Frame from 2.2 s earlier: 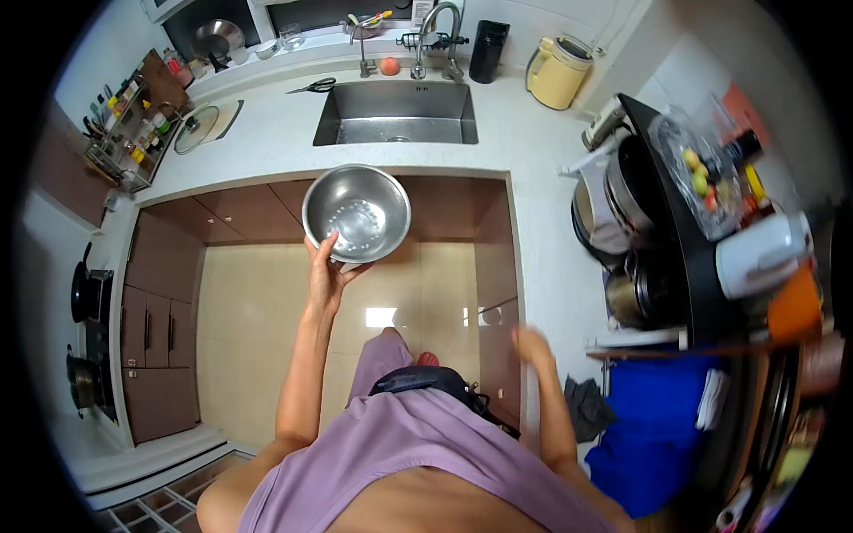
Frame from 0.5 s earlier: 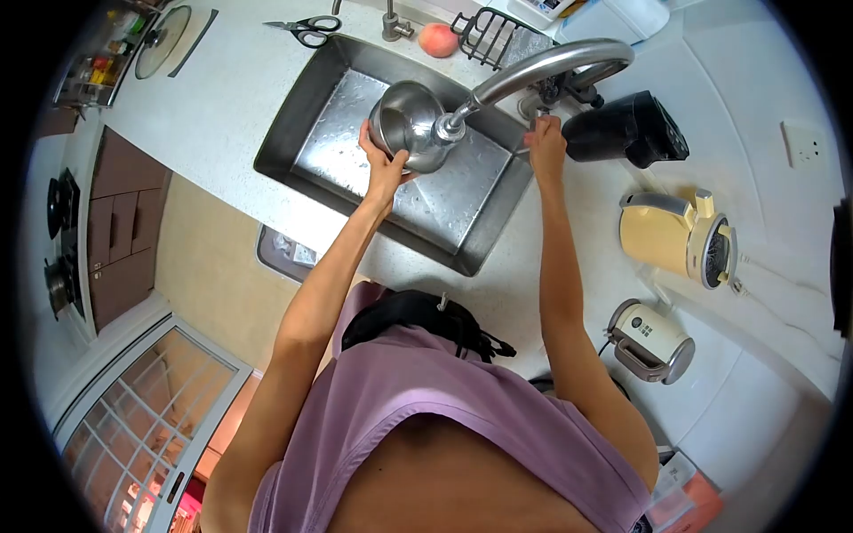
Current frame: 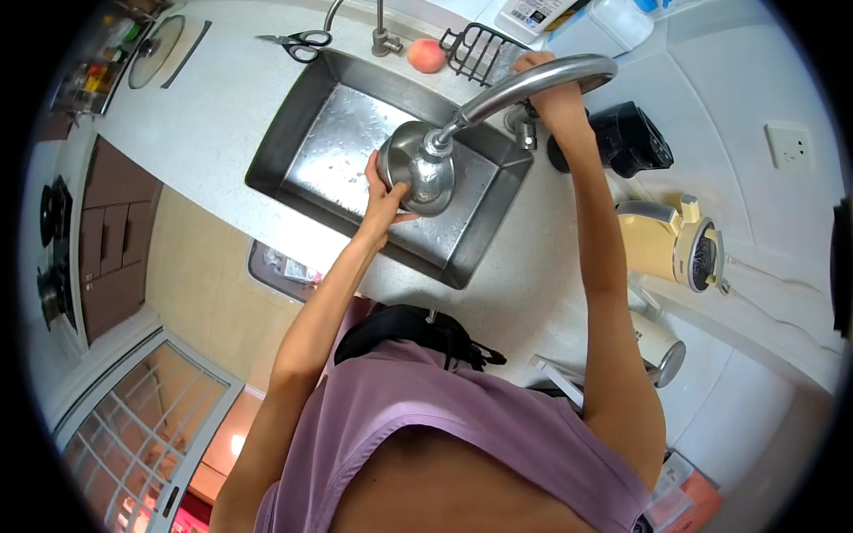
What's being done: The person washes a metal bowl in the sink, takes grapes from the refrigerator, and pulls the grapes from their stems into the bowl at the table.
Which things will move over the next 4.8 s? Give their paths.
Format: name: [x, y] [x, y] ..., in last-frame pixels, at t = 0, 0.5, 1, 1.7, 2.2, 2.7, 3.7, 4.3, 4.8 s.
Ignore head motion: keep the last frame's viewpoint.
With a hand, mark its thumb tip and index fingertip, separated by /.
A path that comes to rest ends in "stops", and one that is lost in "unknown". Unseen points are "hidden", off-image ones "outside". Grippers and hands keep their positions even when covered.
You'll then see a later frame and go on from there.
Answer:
stainless steel bowl: [417, 169] [423, 155] [433, 174] [424, 168] [414, 170] [410, 170] [416, 180] [421, 153] [438, 152]
gray dishcloth: [509, 64] [457, 171] [447, 157] [431, 187] [432, 179] [429, 183] hidden hidden hidden
left hand: [406, 186]/[378, 152] [419, 154]/[392, 133] [413, 151]/[408, 132] [413, 151]/[398, 135] [400, 149]/[390, 141] [393, 143]/[387, 147] [417, 154]/[414, 150] [447, 175]/[449, 157] [464, 182]/[463, 161]
right hand: [525, 79]/[521, 67] [468, 167]/[469, 160] [457, 178]/[444, 159] [441, 201]/[433, 194] [444, 196]/[436, 185] [437, 202]/[439, 197] [412, 203]/[413, 195] [457, 143]/[440, 142] [478, 151]/[456, 146]

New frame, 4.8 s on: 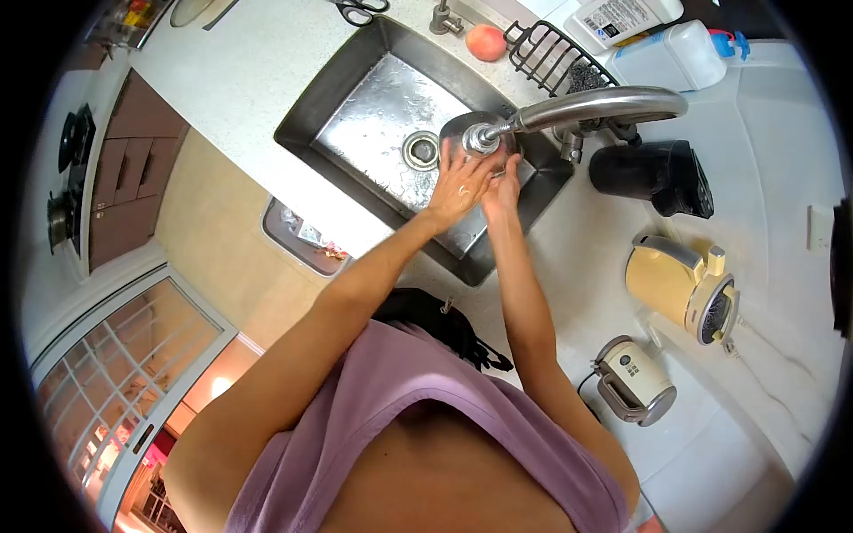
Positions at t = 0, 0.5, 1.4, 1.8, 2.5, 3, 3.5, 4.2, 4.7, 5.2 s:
stainless steel bowl: [476, 147] [438, 176] [480, 166] [456, 181] [480, 153] [419, 129] [378, 116] [331, 110] [388, 113] [357, 138]
gray dishcloth: hidden hidden [456, 170] [463, 169] [466, 185] [551, 137] [489, 173] [500, 178] [562, 113] [542, 61]
left hand: [496, 183]/[500, 161] [478, 150]/[466, 142] [453, 143]/[442, 135] [462, 138]/[450, 129] [463, 125]/[457, 110] [379, 141]/[427, 113] [336, 133]/[381, 97] [293, 152]/[291, 123] [365, 134]/[398, 110] [379, 125]/[397, 107]
right hand: [516, 154]/[495, 144] [482, 168]/[463, 163] [460, 172]/[462, 168] [481, 191]/[466, 176] [475, 190]/[468, 171] [555, 152]/[558, 137] [499, 165]/[493, 159] [515, 151]/[505, 175] [556, 138]/[568, 112] [474, 203]/[479, 191]

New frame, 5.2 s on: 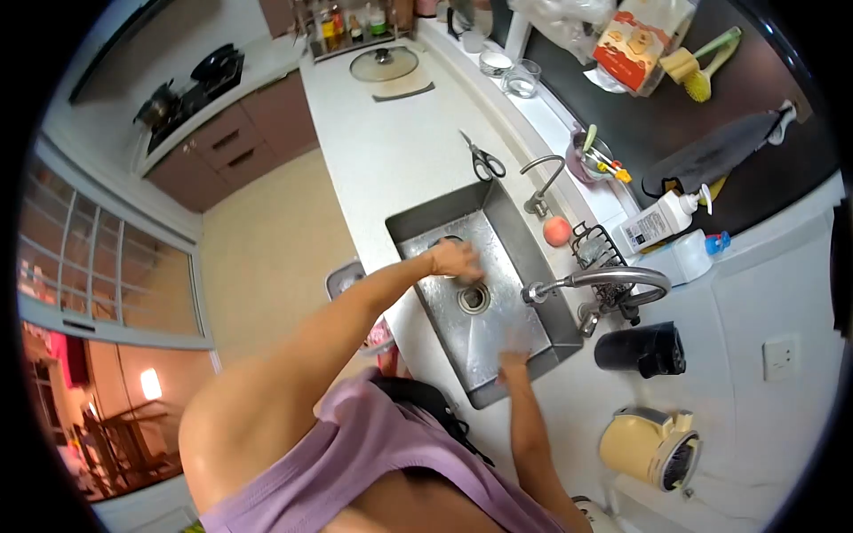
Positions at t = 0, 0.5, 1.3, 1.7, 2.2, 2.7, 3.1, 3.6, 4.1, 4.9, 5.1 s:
stainless steel bowl: [450, 256] [464, 237] [131, 422] [104, 425] [77, 386] [96, 415] [105, 427] hidden hidden hidden hidden
right refrigerator door: hidden hidden hidden [64, 215] [64, 215] [64, 215] [64, 215] [64, 197] [56, 207] [45, 239] [46, 234]
left hand: [470, 255]/[488, 248] [443, 244]/[440, 216] [138, 434]/[142, 431] [106, 432]/[111, 429] [81, 393]/[84, 394] [98, 415]/[99, 414] [105, 427]/[109, 427] [74, 363]/[76, 368] [63, 311]/[63, 310] [75, 260]/[76, 258] [76, 260]/[77, 259]
right hand: [503, 347]/[509, 339] [489, 331]/[489, 321] [198, 337]/[201, 326] [121, 377]/[122, 378] [112, 345]/[115, 344] [110, 287]/[112, 288] [77, 263]/[79, 264] [90, 243]/[89, 245] [88, 253]/[88, 254] [88, 276]/[93, 271] [91, 273]/[95, 269]

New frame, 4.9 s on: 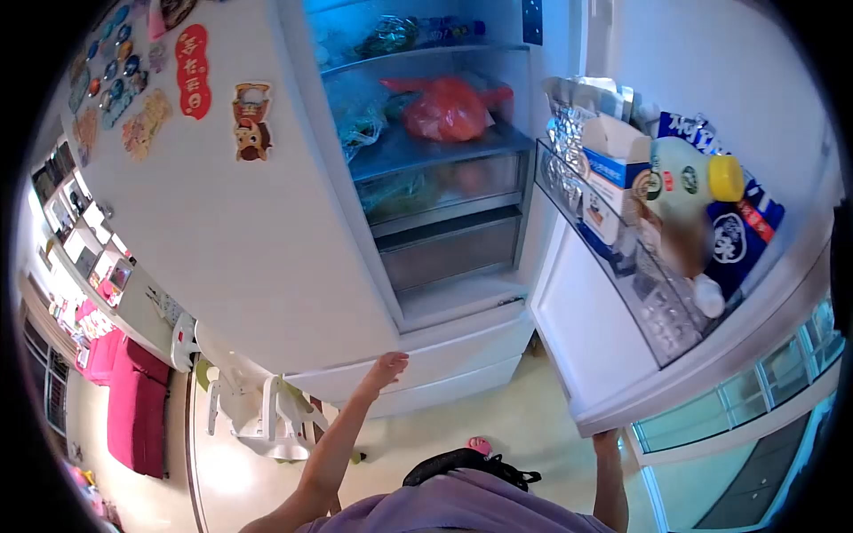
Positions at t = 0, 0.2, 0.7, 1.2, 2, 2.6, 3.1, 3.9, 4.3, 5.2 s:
right refrigerator door: [673, 253] [681, 242] [680, 158] stops
left refrigerator door with magnets: [247, 200] [247, 200] [247, 200] [246, 208] [240, 217] [164, 313] [174, 330] [116, 338] [109, 348] [114, 317]
left hand: [403, 364]/[404, 358] [408, 363]/[411, 361] [394, 360]/[400, 359] [352, 353]/[367, 343] [359, 369]/[369, 360] [328, 450]/[336, 434] [285, 464]/[294, 451] [262, 493]/[274, 477] [255, 496]/[266, 479] [262, 482]/[270, 469]
right hand: [622, 410]/[611, 399] [642, 400]/[633, 392] [588, 439]/[583, 440] [569, 427]/[563, 430] [562, 441]/[557, 443] [441, 123]/[450, 102] [459, 107]/[467, 103] [443, 123]/[447, 105] [429, 132]/[442, 124] [385, 175]/[385, 148]

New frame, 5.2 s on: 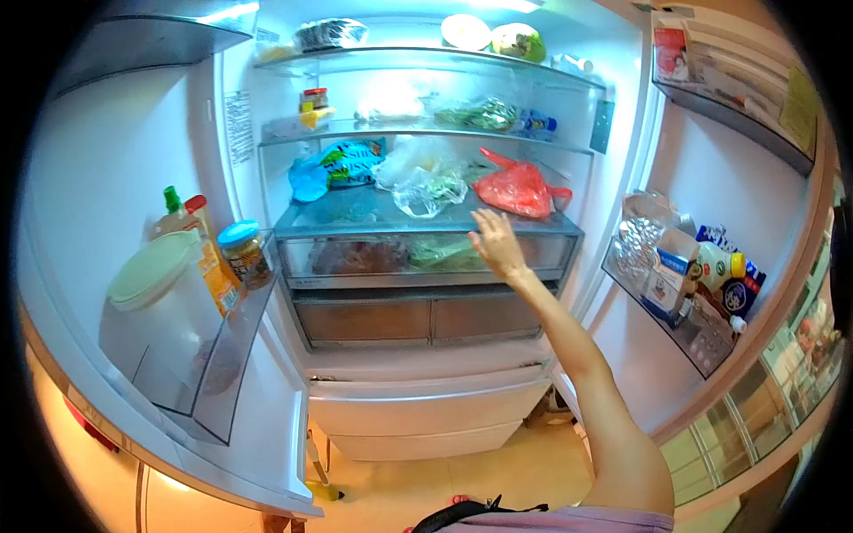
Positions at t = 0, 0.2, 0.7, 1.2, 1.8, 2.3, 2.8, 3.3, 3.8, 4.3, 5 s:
left refrigerator door with magnets: [167, 273] [168, 269] [163, 282] [162, 303] [150, 291] [152, 285] [155, 284] [147, 299] [170, 334] stops
clear crisper drawer: [426, 257] [426, 257] [426, 257] [426, 257] [428, 260] [429, 262] [434, 286] [433, 308] [413, 319] stops
clear plastic bag of grapes: [360, 257] [360, 257] [360, 257] [360, 257] [360, 257] [360, 257] [360, 257] [360, 257] [360, 257] [353, 298] [352, 284]
left hand: [262, 494]/[272, 483] [264, 494]/[273, 484] [271, 513]/[281, 506] [276, 513]/[282, 506] [265, 509]/[273, 503] [251, 505]/[256, 501] [237, 500]/[246, 498] [242, 501]/[249, 500] [330, 455]/[331, 448] [342, 275]/[336, 267] [334, 236]/[322, 239]
right hand: [472, 235]/[477, 213] [459, 262]/[467, 228] [455, 261]/[463, 228] [458, 259]/[464, 229] [464, 258]/[463, 270] [468, 269]/[458, 281] [478, 298]/[467, 314] [486, 320]/[473, 330] [463, 344]/[461, 367] [368, 278]/[347, 270] [368, 247]/[375, 240]

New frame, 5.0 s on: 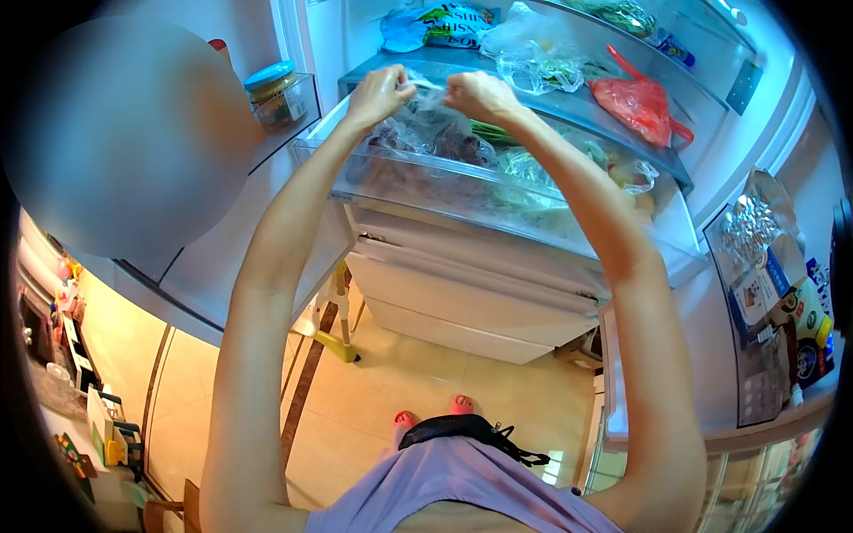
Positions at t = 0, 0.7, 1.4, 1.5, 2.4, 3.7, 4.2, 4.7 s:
clear plastic bag of grapes: [424, 143] [410, 143] [425, 98] [422, 91] [425, 115] [427, 128] [422, 107] [400, 116]
bunch of purple grapes: hidden hidden [444, 106] [444, 106] [445, 123] [450, 133] [434, 87] [441, 60]
left hand: [412, 84]/[398, 86] [403, 48]/[417, 55] [391, 131]/[401, 67] [390, 128]/[396, 64] [390, 144]/[400, 89] [423, 161]/[433, 131] [408, 107]/[393, 105] [375, 96]/[353, 78]
right hand: [450, 104]/[460, 99] [435, 101]/[434, 105] [493, 140]/[479, 144] [479, 126]/[470, 131] [471, 129]/[459, 123] [473, 130]/[466, 124] [446, 63]/[445, 63] [452, 40]/[448, 38]

